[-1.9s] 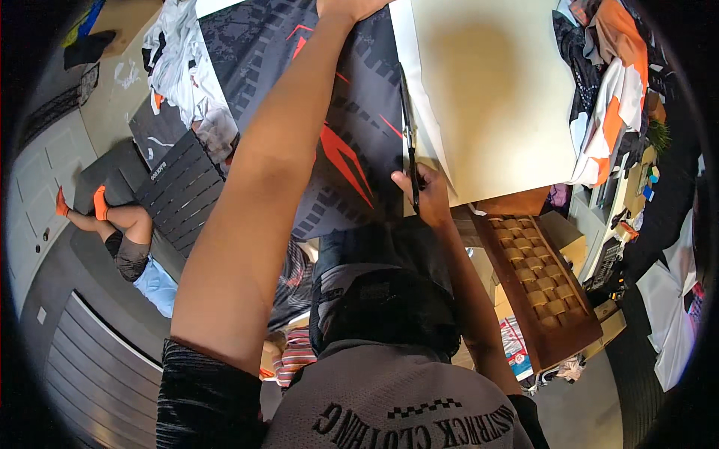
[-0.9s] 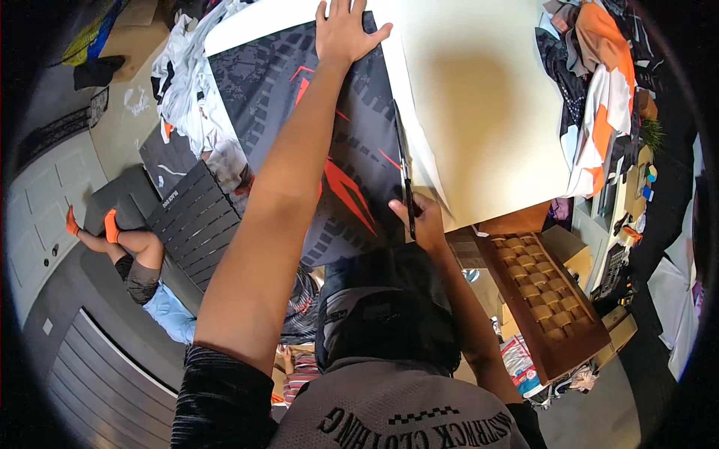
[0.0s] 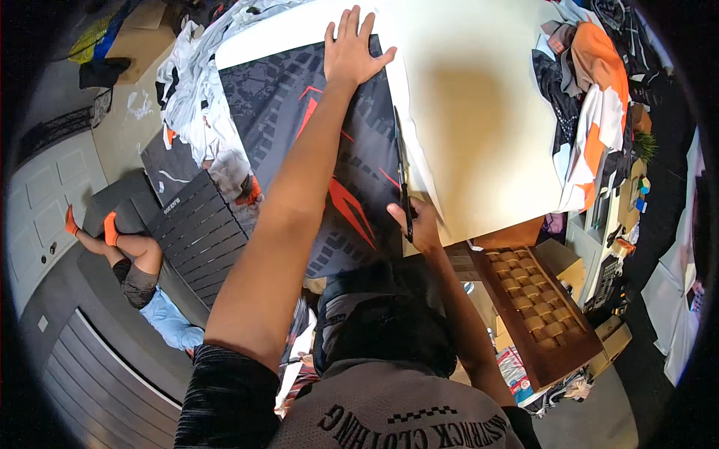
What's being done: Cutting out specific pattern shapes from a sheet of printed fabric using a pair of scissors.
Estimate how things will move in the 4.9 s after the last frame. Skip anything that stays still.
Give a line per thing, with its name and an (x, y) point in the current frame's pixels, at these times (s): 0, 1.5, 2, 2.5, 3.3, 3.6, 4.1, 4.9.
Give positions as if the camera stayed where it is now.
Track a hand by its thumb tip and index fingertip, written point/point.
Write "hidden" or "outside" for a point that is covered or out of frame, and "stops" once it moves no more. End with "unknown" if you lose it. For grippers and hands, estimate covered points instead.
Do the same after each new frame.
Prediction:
black tailor's scissors: (403, 180) (403, 179) (404, 175) (402, 161) (402, 162) (402, 158) (400, 152) (400, 147)
right hand: (391, 207)/(403, 219) (390, 204)/(407, 218) (392, 203)/(404, 217) (389, 190)/(402, 203) (390, 192)/(403, 205) (390, 186)/(399, 202) (392, 179)/(401, 192) (389, 178)/(396, 185)

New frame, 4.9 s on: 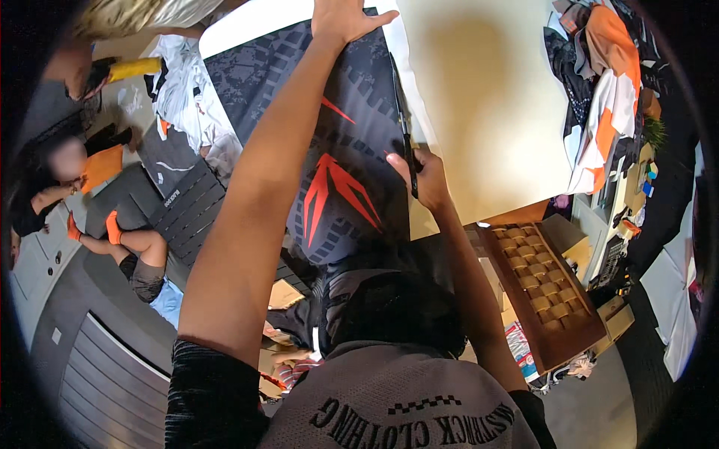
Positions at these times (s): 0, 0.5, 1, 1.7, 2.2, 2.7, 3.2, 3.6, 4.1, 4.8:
black tailor's scissors: (404, 128) (403, 128) (403, 123) (402, 115) (404, 115) (402, 102) (399, 101) (401, 100) (401, 102) (397, 90)
right hand: (394, 161)/(402, 168) (394, 161)/(401, 165) (392, 153)/(400, 163) (391, 146)/(401, 157) (393, 147)/(405, 157) (391, 133)/(403, 148) (389, 130)/(402, 144) (389, 132)/(405, 146) (388, 133)/(401, 146) (385, 122)/(397, 135)

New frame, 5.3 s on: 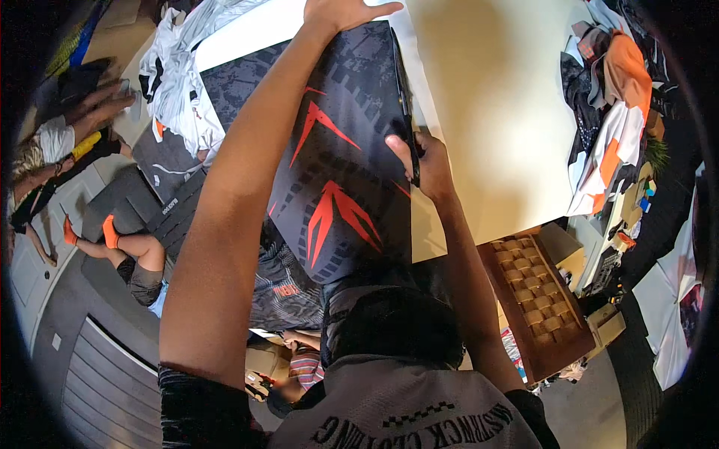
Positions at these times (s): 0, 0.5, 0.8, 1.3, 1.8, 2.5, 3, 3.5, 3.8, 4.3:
black tailor's scissors: (406, 111) (406, 112) (408, 111) (406, 102) (405, 99) (404, 98) (405, 117) (525, 149) (544, 135) (538, 138)
left hand: (396, 13)/outside (400, 10)/outside (397, 16)/outside (399, 9)/outside (399, 7)/outside (397, 12)/outside (399, 5)/outside (401, 13)/outside (385, 133)/(356, 111) (389, 192)/(358, 181)
right hand: (392, 143)/(404, 159) (390, 146)/(404, 159) (395, 143)/(406, 155) (393, 134)/(403, 149) (393, 129)/(406, 146) (393, 129)/(405, 146) (401, 123)/(408, 140) (510, 161)/(515, 177) (525, 148)/(537, 151) (522, 139)/(535, 143)

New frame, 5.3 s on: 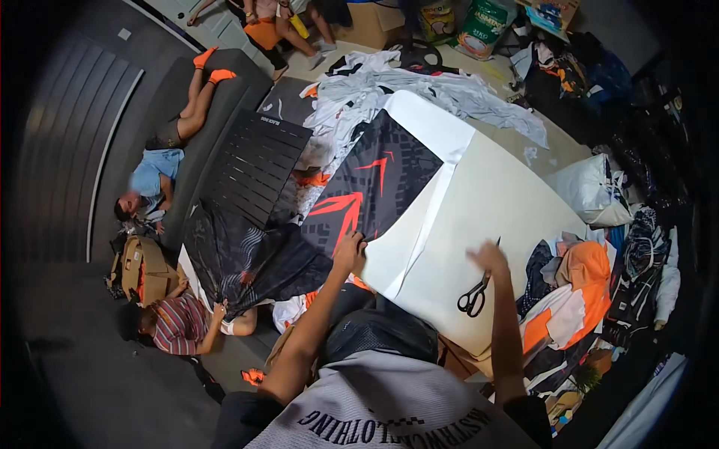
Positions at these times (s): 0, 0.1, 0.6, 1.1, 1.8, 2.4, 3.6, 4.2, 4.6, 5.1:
dark printed fabric with red arrows and white border: (376, 182) (373, 184) (382, 180) (374, 173) (479, 151) (451, 165) (403, 181) (406, 194) (409, 202) (420, 187)
left hand: (363, 244)/(361, 241) (363, 247)/(360, 244) (355, 243)/(346, 232) (328, 225)/(321, 219) (428, 112)/(428, 107) (364, 156)/(373, 156) (291, 171)/(303, 165) (420, 167)/(428, 162) (501, 152)/(493, 147) (510, 159)/(511, 157)
right hand: (470, 254)/(482, 261) (466, 193)/(472, 200) (470, 131)/(473, 131) (473, 133)/(471, 133) (591, 246)/(588, 245) (578, 251)/(574, 248) (479, 294)/(476, 290) (449, 297)/(447, 295) (445, 293)/(445, 291) (456, 291)/(456, 290)

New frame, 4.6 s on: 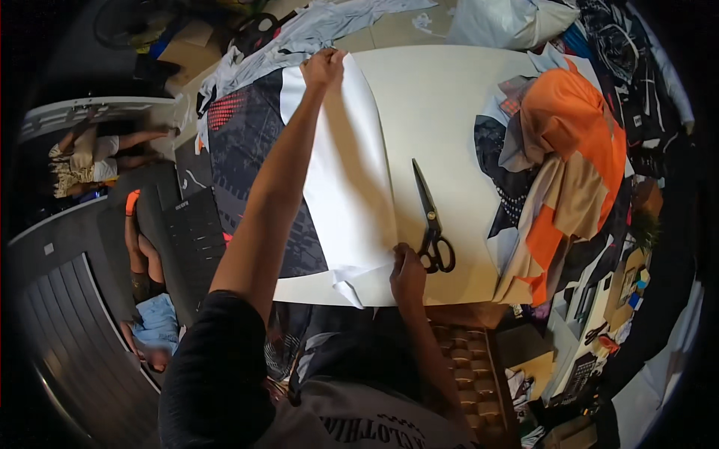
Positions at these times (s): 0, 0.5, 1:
dark printed fabric with red arrows and white border: (301, 191) (292, 174) (277, 176)
left hand: (347, 56)/(340, 58) (354, 56)/(357, 52) (304, 266)/(296, 244)
right hand: (399, 258)/(400, 255) (409, 249)/(410, 245) (433, 257)/(441, 244)

